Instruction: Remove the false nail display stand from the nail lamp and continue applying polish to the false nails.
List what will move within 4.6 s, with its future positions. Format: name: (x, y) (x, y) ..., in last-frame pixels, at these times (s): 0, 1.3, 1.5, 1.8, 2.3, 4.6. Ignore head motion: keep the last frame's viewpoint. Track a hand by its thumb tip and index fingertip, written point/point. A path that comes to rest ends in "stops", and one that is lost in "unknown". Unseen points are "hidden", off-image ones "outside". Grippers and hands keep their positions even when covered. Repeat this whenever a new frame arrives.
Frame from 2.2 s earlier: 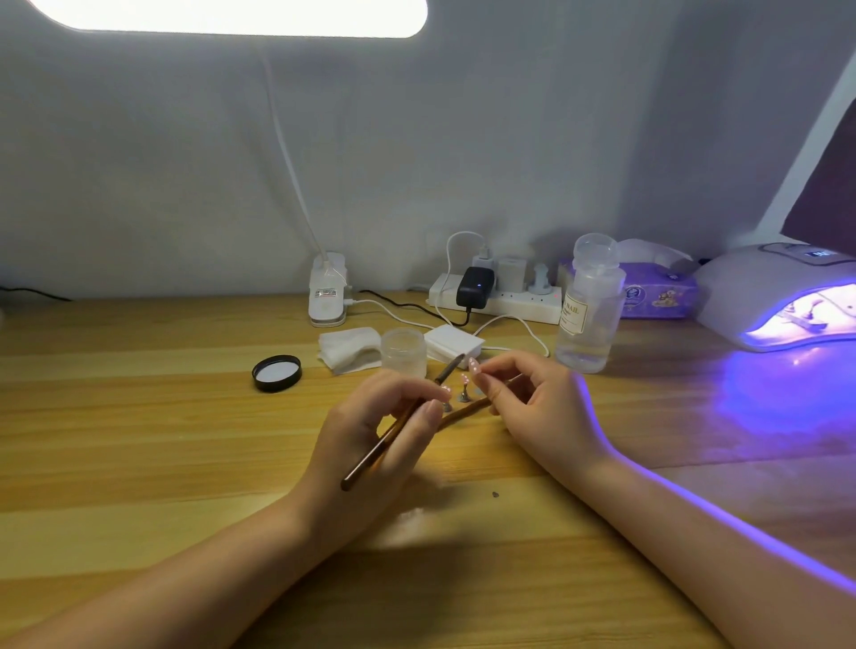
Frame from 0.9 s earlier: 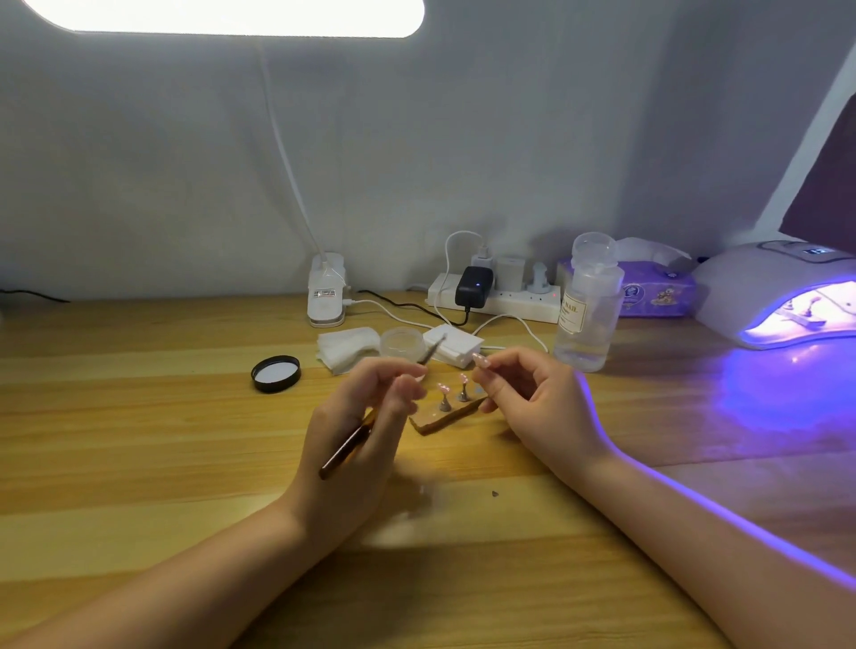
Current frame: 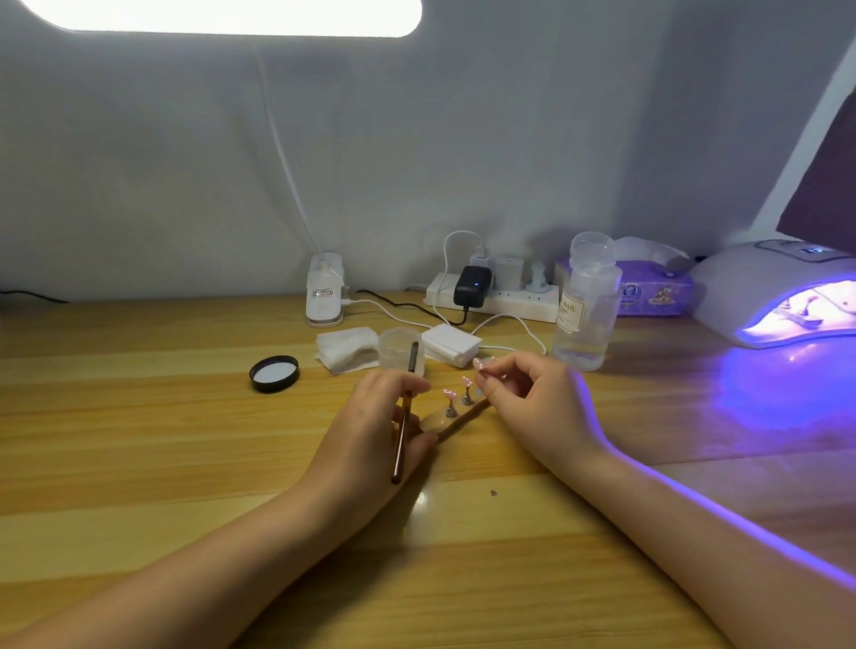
brown nail brush: (405, 412) (424, 418) (398, 400) (320, 318) (382, 299) (408, 429)
left hand: (435, 435)/(434, 382) (450, 443)/(452, 384) (431, 390)/(437, 373) (355, 311)/(369, 314) (393, 300)/(390, 319) (442, 403)/(446, 394)
right hand: (476, 377)/(480, 379) (467, 395)/(458, 390) (465, 398)/(457, 392) (465, 400)/(457, 389) (470, 399)/(458, 391) (470, 384)/(463, 372)

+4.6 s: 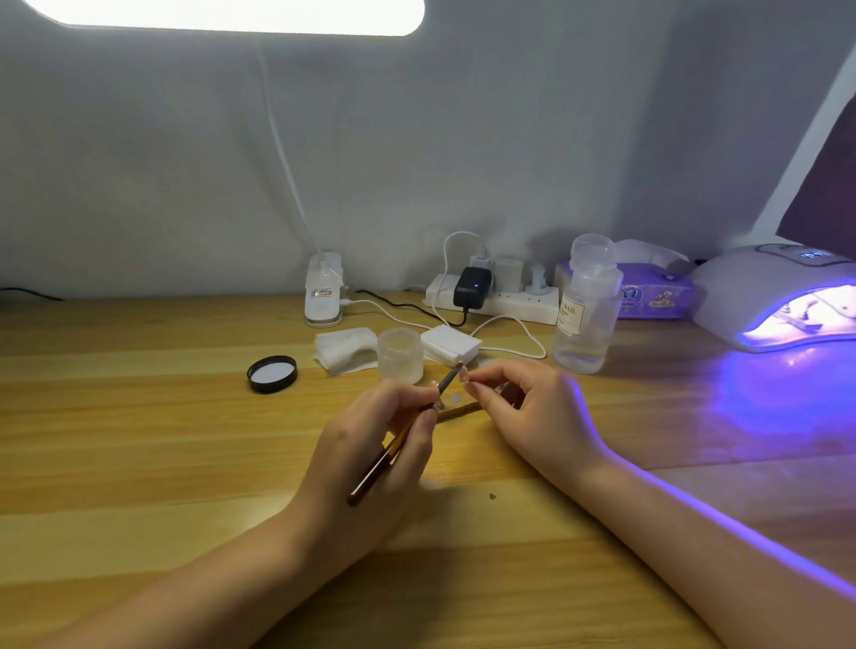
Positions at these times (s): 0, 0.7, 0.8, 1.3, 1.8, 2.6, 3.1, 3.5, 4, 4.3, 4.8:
brown nail brush: (407, 431) (404, 427) (404, 432) (394, 426) (387, 419) (395, 426) (390, 428) (396, 426) (387, 418) (385, 424) (385, 429)
left hand: (442, 406)/(445, 396) (439, 411)/(441, 392) (435, 412)/(444, 400) (423, 403)/(436, 394) (413, 401)/(431, 391) (425, 403)/(437, 390) (418, 402)/(435, 390) (423, 404)/(438, 390) (415, 394)/(431, 384) (408, 395)/(432, 393) (411, 403)/(434, 399)

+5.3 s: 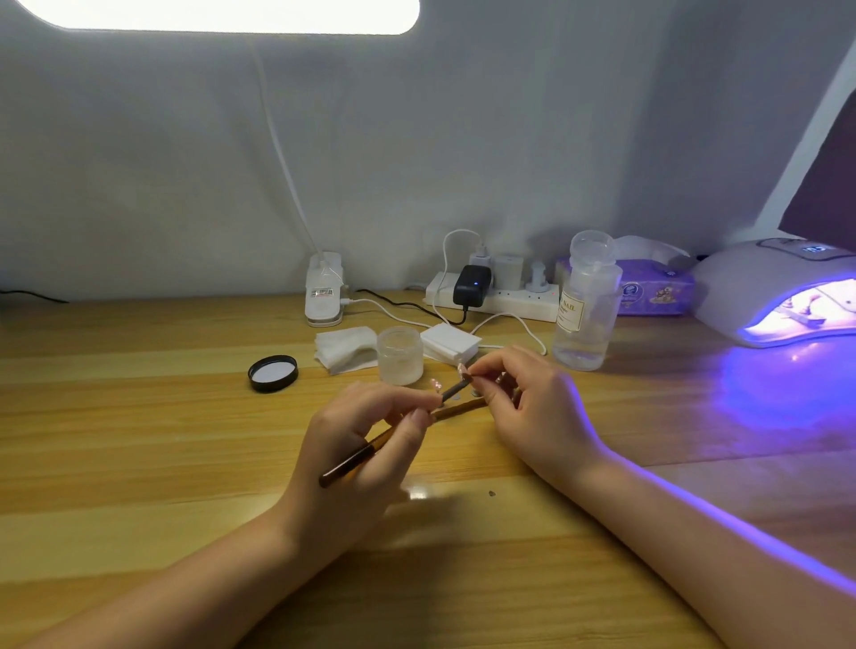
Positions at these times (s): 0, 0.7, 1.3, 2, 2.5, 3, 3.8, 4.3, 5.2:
brown nail brush: (396, 430) (385, 425) (380, 409) (387, 414) (386, 415) (388, 421) (385, 433) (387, 421) (400, 430)
left hand: (425, 410)/(444, 393) (416, 400)/(436, 394) (403, 391)/(423, 377) (413, 394)/(432, 381) (410, 392)/(430, 378) (414, 396)/(435, 385) (414, 405)/(440, 402) (411, 395)/(437, 387) (425, 407)/(440, 393)

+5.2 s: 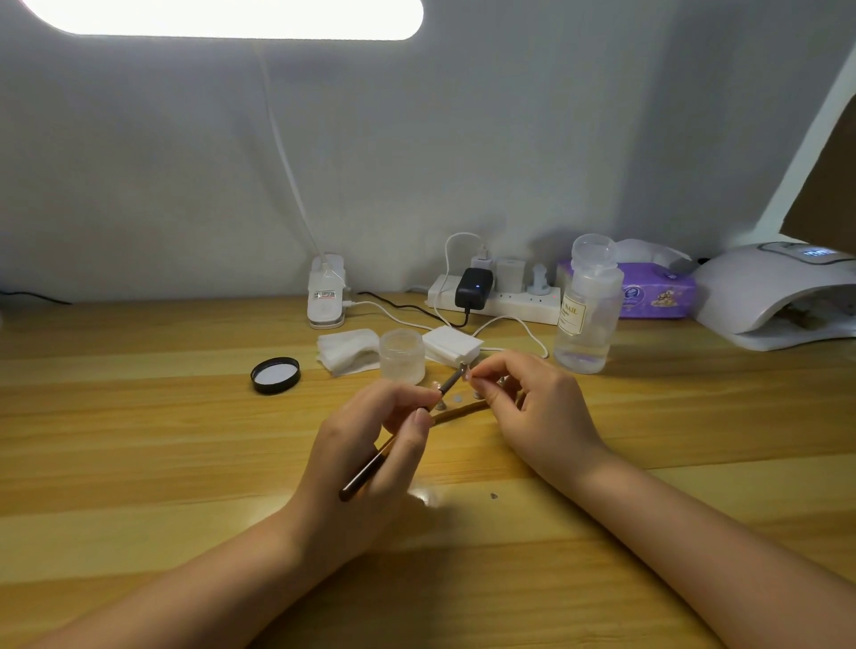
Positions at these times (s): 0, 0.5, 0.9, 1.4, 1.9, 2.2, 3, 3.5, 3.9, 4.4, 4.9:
brown nail brush: (403, 432) (405, 428) (403, 420) (405, 421) (396, 414) (394, 425) (363, 379) (383, 387) (340, 297) (382, 304) (385, 297)
left hand: (427, 410)/(442, 396) (427, 405)/(446, 391) (423, 399)/(442, 381) (427, 406)/(445, 387) (414, 395)/(437, 381) (411, 399)/(437, 395) (398, 363)/(409, 357) (417, 385)/(418, 360) (358, 296)/(375, 301) (388, 296)/(389, 314) (388, 288)/(389, 305)

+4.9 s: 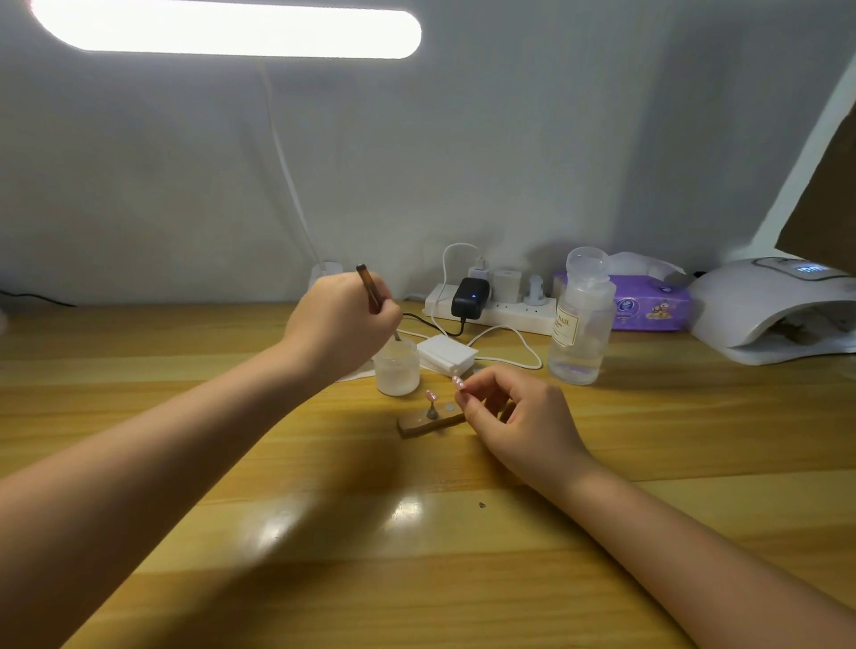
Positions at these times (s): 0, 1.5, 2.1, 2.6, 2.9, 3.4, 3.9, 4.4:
brown nail brush: (380, 306) (381, 410) (384, 434) (385, 432) (377, 432) (380, 436) (380, 433) (394, 411)
left hand: (383, 297)/(384, 313) (415, 399)/(414, 388) (417, 414)/(426, 409) (417, 413)/(431, 399) (406, 404)/(419, 399) (408, 410)/(421, 411) (407, 407)/(423, 403) (421, 437)/(419, 379)

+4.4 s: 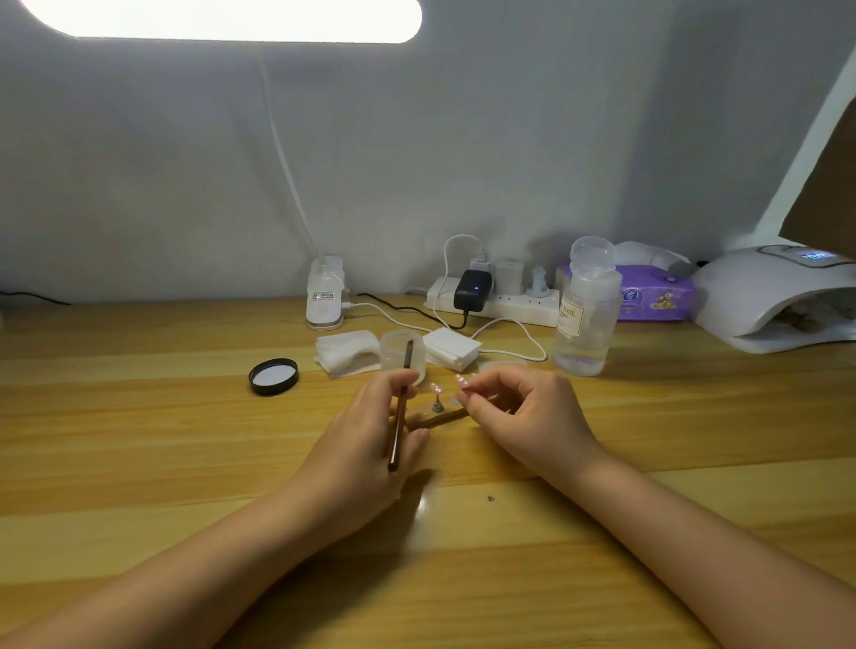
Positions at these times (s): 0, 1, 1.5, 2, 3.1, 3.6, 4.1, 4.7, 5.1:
brown nail brush: (400, 405) (417, 421) (423, 423) (384, 390) (393, 302) (389, 298) (380, 282) (361, 283) (358, 287)
pink false nail on metal holder: (437, 393) (449, 400) (454, 401) (456, 400) (460, 392) stops
left hand: (428, 431)/(425, 372) (442, 445)/(442, 383) (457, 449)/(451, 387) (413, 385)/(410, 357) (402, 309)/(403, 325) (391, 295)/(398, 317) (381, 273)/(391, 300) (362, 273)/(373, 294) (358, 280)/(371, 300)
right hand: (459, 396)/(457, 392) (446, 413)/(445, 410) (450, 405)/(452, 409) stops

